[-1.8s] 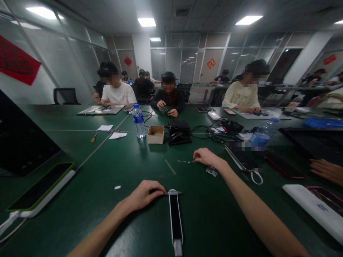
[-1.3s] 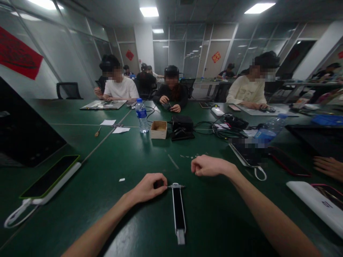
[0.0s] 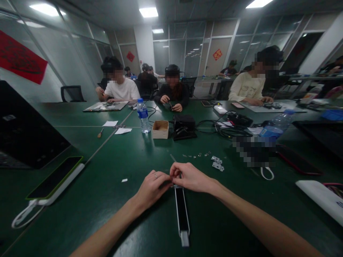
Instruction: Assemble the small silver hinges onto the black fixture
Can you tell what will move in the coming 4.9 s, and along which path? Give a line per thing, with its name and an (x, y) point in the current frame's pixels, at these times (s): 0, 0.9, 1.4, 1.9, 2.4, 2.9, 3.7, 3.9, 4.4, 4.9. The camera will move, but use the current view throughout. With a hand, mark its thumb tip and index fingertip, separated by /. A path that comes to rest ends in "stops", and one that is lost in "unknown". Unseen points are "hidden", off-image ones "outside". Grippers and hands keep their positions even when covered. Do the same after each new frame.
black fixture with silver frame: (182, 211) (181, 208) (179, 199) (179, 200) (180, 201) (180, 204) (182, 211) stops
left hand: (171, 183)/(171, 181) (165, 187)/(170, 186) (165, 190)/(169, 189) (165, 191)/(168, 190) (170, 190)/(172, 192) (169, 182)/(170, 180) (167, 189)/(169, 187) (168, 190)/(170, 188) (171, 190)/(172, 189) (172, 190)/(173, 189)
right hand: (174, 180)/(172, 178) (203, 152)/(201, 152) (201, 153)/(199, 154) (185, 162)/(184, 167) (180, 170)/(178, 175) (177, 174)/(174, 177) (182, 177)/(182, 179) (188, 187)/(190, 190) stops

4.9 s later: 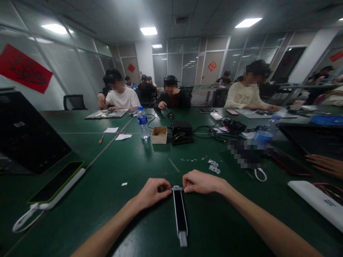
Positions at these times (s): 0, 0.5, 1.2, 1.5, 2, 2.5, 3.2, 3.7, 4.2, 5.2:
left hand: (170, 192)/(171, 191) (170, 192)/(171, 190) (170, 191)/(170, 191) (170, 191)/(170, 191) (170, 191)/(170, 190) (169, 189)/(169, 188) (168, 182)/(169, 180) (170, 185)/(170, 187) (168, 188)/(169, 185) (170, 192)/(171, 190)
right hand: (187, 191)/(186, 191) (187, 193)/(185, 188) (206, 157)/(205, 157) (206, 157)/(204, 157) (199, 163)/(199, 165) (198, 166)/(199, 166) (182, 182)/(182, 182) (173, 186)/(172, 185) (179, 182)/(179, 181) (188, 189)/(188, 189)

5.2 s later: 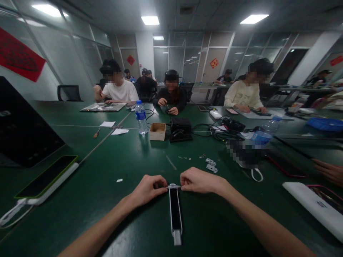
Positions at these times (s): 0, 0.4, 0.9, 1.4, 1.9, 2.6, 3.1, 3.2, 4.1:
black fixture with silver frame: (175, 209) (175, 209) (176, 208) (176, 199) stops
small silver hinge bracket: (212, 168) (212, 168) (209, 172) (174, 178) (165, 182) (160, 183) (162, 184) stops
small silver hinge bracket: (211, 162) (211, 162) (211, 162) (211, 162) (211, 162) (211, 162) (211, 162) (211, 162) (205, 172)
left hand: (166, 190)/(167, 188) (167, 190)/(166, 187) (169, 187)/(169, 186) (167, 181)/(167, 178) (168, 190)/(168, 176) (162, 191)/(165, 178) (164, 191)/(167, 179) (164, 191)/(167, 179) (163, 181)/(165, 181)
right hand: (185, 187)/(184, 187) (212, 164)/(213, 163) (211, 169)/(212, 170) (177, 175)/(175, 174) (168, 178)/(168, 176) (180, 180)/(179, 181) (180, 180)/(179, 181) (181, 179)/(181, 179) (206, 170)/(202, 169)

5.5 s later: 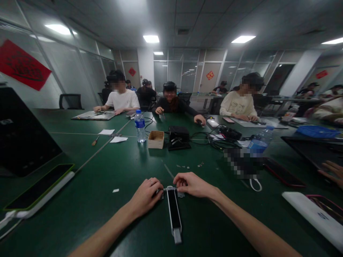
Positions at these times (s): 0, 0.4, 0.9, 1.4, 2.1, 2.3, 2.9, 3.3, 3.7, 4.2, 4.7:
tiny silver nut: (203, 163) (203, 163) (203, 163) (203, 163) (203, 163) (203, 163) (203, 163) (203, 164) (203, 164) (205, 167) (180, 179)
right hand: (177, 191)/(174, 187) (193, 169)/(189, 165) (203, 166)/(200, 165) (199, 170)/(199, 172) (181, 187)/(181, 191) (181, 188)/(180, 191) (180, 190)/(179, 189) (183, 184)/(182, 182) (204, 168)/(201, 165) (206, 168)/(205, 169) (182, 179)/(182, 182)

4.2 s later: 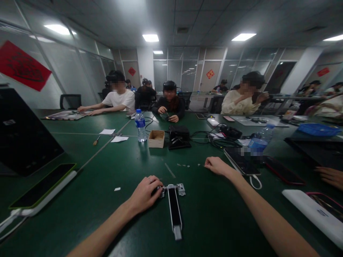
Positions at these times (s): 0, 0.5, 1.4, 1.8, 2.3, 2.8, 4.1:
tiny silver nut: (205, 165) (181, 177) (166, 188) hidden hidden hidden hidden
tiny silver nut: (199, 165) (199, 165) (199, 165) (199, 165) (199, 165) (199, 165) (181, 180)
right hand: (206, 166)/(206, 167) (182, 177)/(183, 180) (170, 187)/(169, 188) (183, 183)/(183, 184) (181, 188)/(180, 188) (180, 188)/(179, 188) (182, 183)/(181, 182)

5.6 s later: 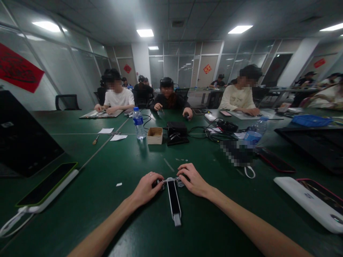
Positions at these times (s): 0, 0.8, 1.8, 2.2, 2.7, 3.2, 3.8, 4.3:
right hand: (180, 176)/(178, 178) (182, 179)/(178, 178) (164, 175)/(162, 176) (167, 179)/(164, 175) (179, 181)/(177, 180) stops

